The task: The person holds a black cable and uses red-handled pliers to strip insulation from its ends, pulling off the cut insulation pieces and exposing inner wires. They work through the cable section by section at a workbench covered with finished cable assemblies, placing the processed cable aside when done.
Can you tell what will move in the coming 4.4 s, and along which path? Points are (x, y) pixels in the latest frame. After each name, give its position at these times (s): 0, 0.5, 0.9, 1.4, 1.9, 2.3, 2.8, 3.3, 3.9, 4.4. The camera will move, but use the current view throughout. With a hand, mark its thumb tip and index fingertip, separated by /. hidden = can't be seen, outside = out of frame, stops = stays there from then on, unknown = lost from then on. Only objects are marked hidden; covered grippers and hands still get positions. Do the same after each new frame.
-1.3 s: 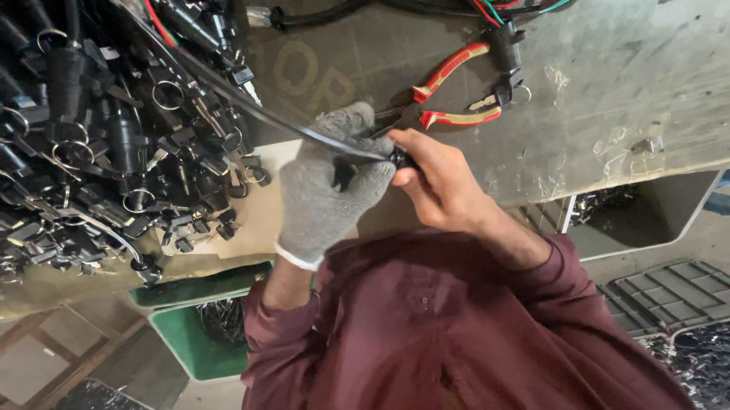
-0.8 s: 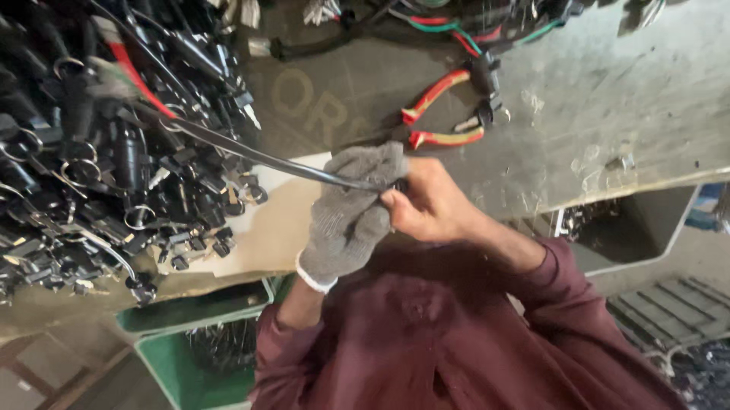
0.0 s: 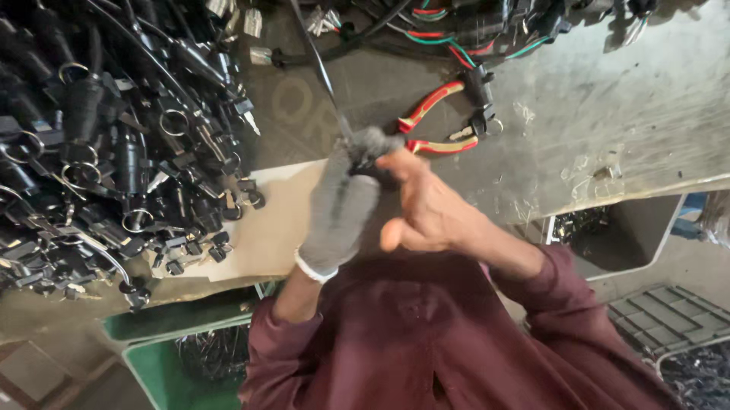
red and yellow handled pliers: (413, 134) (462, 135) (420, 213) (402, 209) (408, 187) (410, 181) (417, 204) (419, 208) (417, 205) (416, 202)
black cable with ignition switch: (331, 91) (350, 107) (319, 119) (342, 107) (442, 153) (429, 143) (435, 133) (419, 136) (467, 173) (444, 140)
left hand: (369, 182)/(370, 141) (351, 214)/(375, 148) (390, 230)/(393, 181) (355, 185)/(365, 161) (365, 217)/(373, 180) (396, 241)/(360, 168) (398, 223)/(360, 183) (371, 208)/(365, 183) (408, 255)/(394, 193) (396, 221)/(367, 166)
right hand: (375, 239)/(375, 157) (432, 155)/(436, 133) (401, 225)/(410, 212) (406, 212)/(401, 185) (394, 182)/(396, 163) (390, 185)/(395, 169) (391, 195)/(411, 176) (408, 215)/(422, 198) (375, 200)/(402, 183) (390, 192)/(414, 181)

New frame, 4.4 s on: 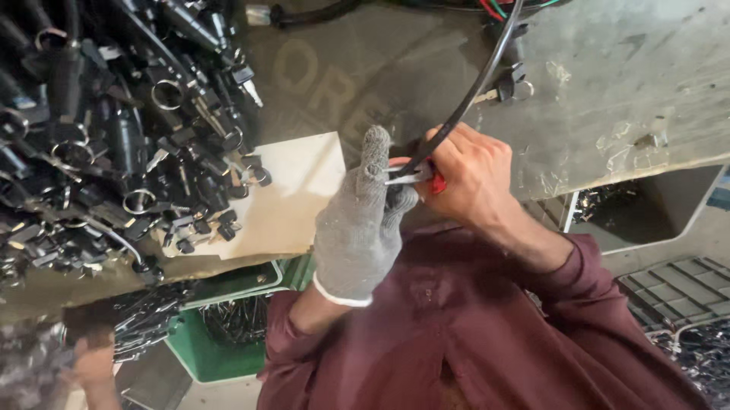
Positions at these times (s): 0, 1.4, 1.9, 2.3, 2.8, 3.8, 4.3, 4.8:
red and yellow handled pliers: (431, 175) (431, 121) stops
black cable with ignition switch: hidden hidden (449, 151) (358, 209) (376, 180) (428, 154) (405, 169) (403, 163)
left hand: (409, 196)/(377, 136) (422, 147)/(373, 88) (366, 129)/(399, 124) (282, 200)/(353, 193) (203, 187)/(265, 137) (301, 170)/(303, 117) (341, 168)/(331, 123) (327, 164)/(320, 133)
right hand: (403, 164)/(430, 152) outside (471, 147)/(432, 161) (388, 221)/(399, 203) (389, 182)/(393, 172) (334, 173)/(341, 162) (355, 178)/(368, 169) (363, 174)/(377, 147)

